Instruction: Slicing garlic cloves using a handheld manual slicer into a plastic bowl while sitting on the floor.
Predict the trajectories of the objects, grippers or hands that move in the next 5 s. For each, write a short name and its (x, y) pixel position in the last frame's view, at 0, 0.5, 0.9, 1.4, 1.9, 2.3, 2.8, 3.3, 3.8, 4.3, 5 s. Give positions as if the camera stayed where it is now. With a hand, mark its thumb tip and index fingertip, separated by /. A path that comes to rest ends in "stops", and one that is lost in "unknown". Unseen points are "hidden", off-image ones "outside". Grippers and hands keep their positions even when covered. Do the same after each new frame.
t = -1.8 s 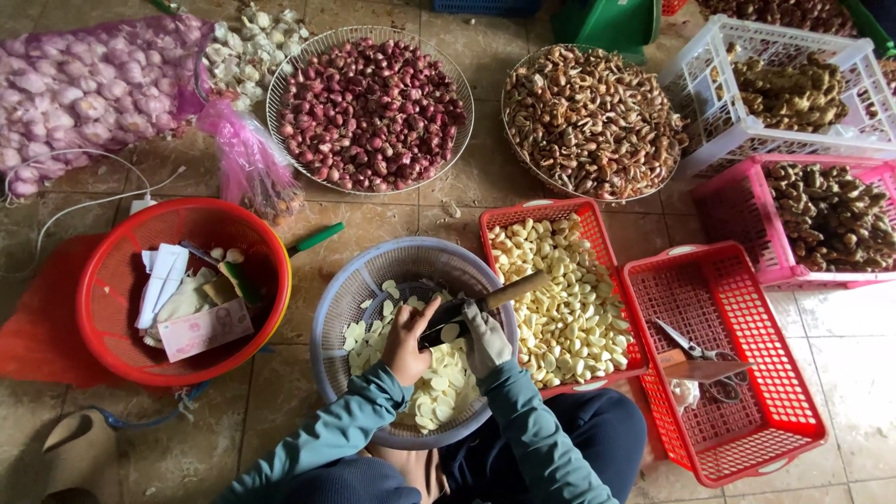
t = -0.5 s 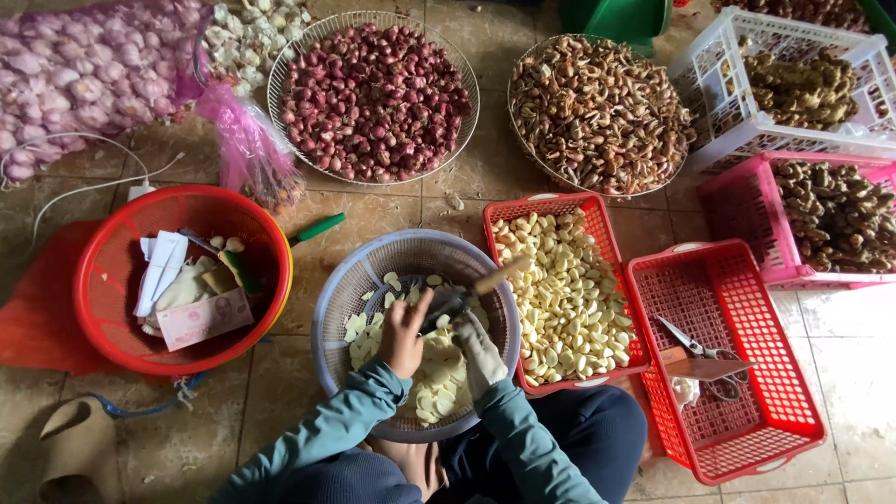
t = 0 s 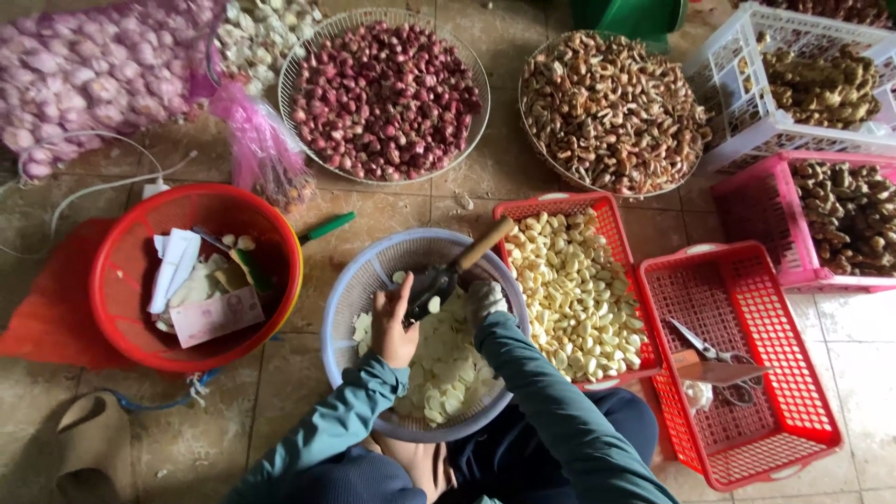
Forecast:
black handheld slicer with wooden handle: (448, 276) (431, 266) (421, 268) (460, 288) (476, 291) (462, 283) (446, 281) (435, 281) (441, 285) (454, 288) (488, 295)
left hand: (414, 318)/(411, 275) (411, 317)/(397, 269) (409, 323)/(388, 273) (434, 336)/(426, 283) (428, 335)/(440, 285) (413, 312)/(426, 284) (416, 328)/(409, 280) (406, 333)/(401, 284) (412, 338)/(408, 290) (434, 344)/(424, 288) (448, 338)/(452, 288)
right hand: (478, 279)/(477, 292) (471, 270)/(459, 281) (455, 265)/(441, 273) (468, 289)/(452, 296) (467, 294)/(455, 327) (507, 301)/(514, 285) (514, 242)/(531, 228) (548, 310)/(548, 312) (520, 227)/(520, 235) (528, 254)/(527, 244) (486, 294)/(480, 299)

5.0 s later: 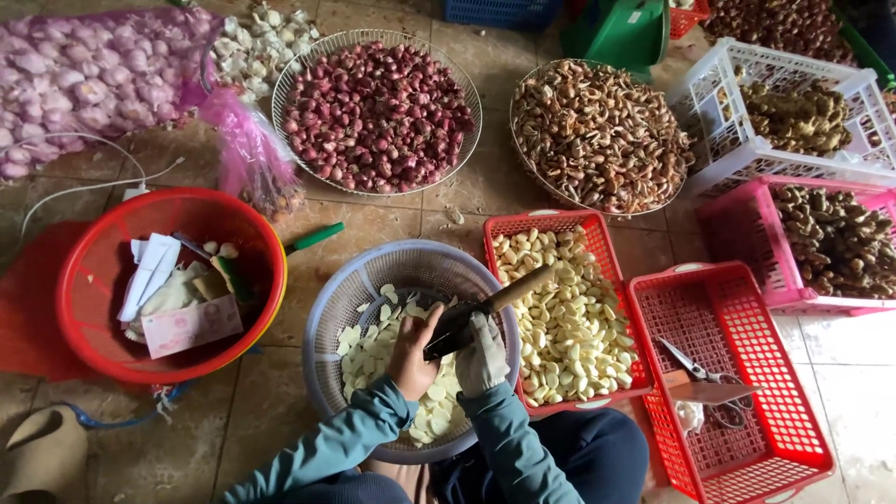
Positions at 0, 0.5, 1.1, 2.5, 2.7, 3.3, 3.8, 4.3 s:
black handheld slicer with wooden handle: (476, 314) (461, 312) (463, 314) (455, 302) (479, 327) (469, 313) (460, 312) (457, 307)
left hand: (436, 356)/(441, 305) (422, 357)/(429, 302) (419, 361)/(430, 306) (425, 352)/(424, 298) (443, 369)/(446, 311) (420, 359)/(433, 303) (416, 360)/(425, 303) (416, 359)/(423, 301)
right hand: (475, 310)/(470, 314) (463, 319)/(451, 325) (459, 316)/(448, 329) (528, 292)/(526, 279) (491, 298)/(473, 289) (467, 310)/(449, 328) (447, 304)/(445, 331) (455, 302)/(452, 321)

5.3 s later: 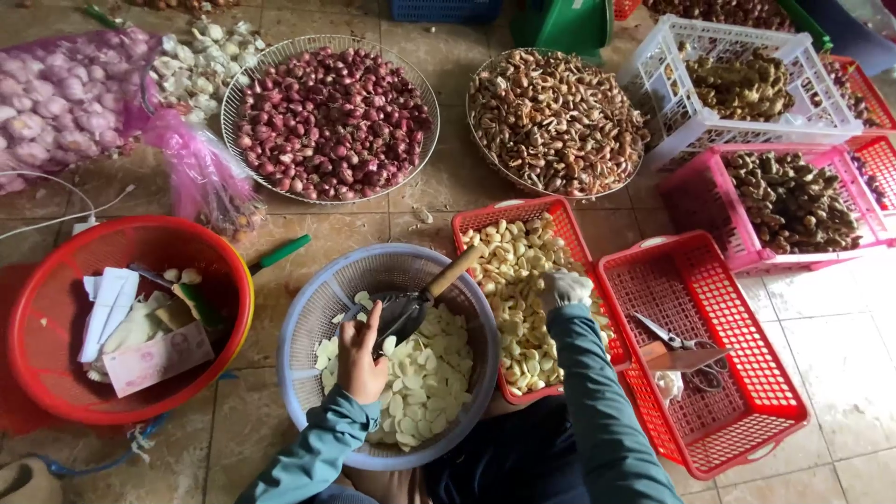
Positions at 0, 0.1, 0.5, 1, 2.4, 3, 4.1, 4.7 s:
black handheld slicer with wooden handle: (419, 301) (418, 298) (448, 314) (441, 310) (432, 305) (409, 294) (428, 309) (429, 312)
left hand: (379, 358)/(380, 303) (384, 355)/(383, 302) (420, 361)/(412, 312) (404, 363)/(408, 306) (387, 358)/(397, 308) (381, 350)/(373, 299) (394, 363)/(395, 306) (392, 365)/(396, 310)
right hand: (543, 278)/(558, 279) (549, 277)/(556, 280) (460, 334)/(444, 311) (428, 310)/(429, 328) (424, 354)/(425, 329) (552, 277)/(555, 276) (426, 309)/(420, 324) (428, 308)/(423, 330)

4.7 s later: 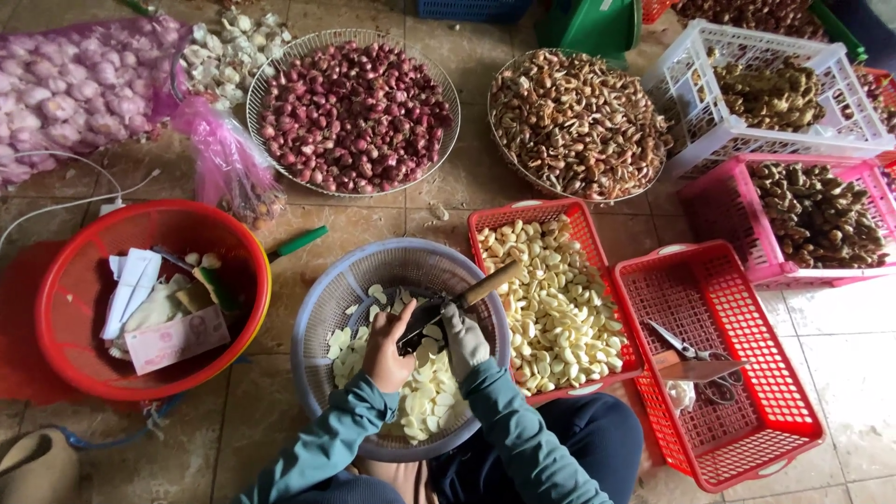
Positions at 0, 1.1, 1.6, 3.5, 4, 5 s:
black handheld slicer with wooden handle: (448, 307) (432, 293) (457, 307) (445, 304) (420, 287) (458, 282)
left hand: (408, 356)/(416, 302) (398, 348)/(399, 291) (417, 356)/(422, 301) (409, 364)/(408, 297) (414, 349)/(389, 293) (408, 333)/(419, 283)
right hand: (447, 301)/(441, 323) (502, 283)/(507, 267) (458, 317)/(446, 313) (416, 347)/(441, 313) (551, 258)/(549, 252) (444, 283)/(442, 263)

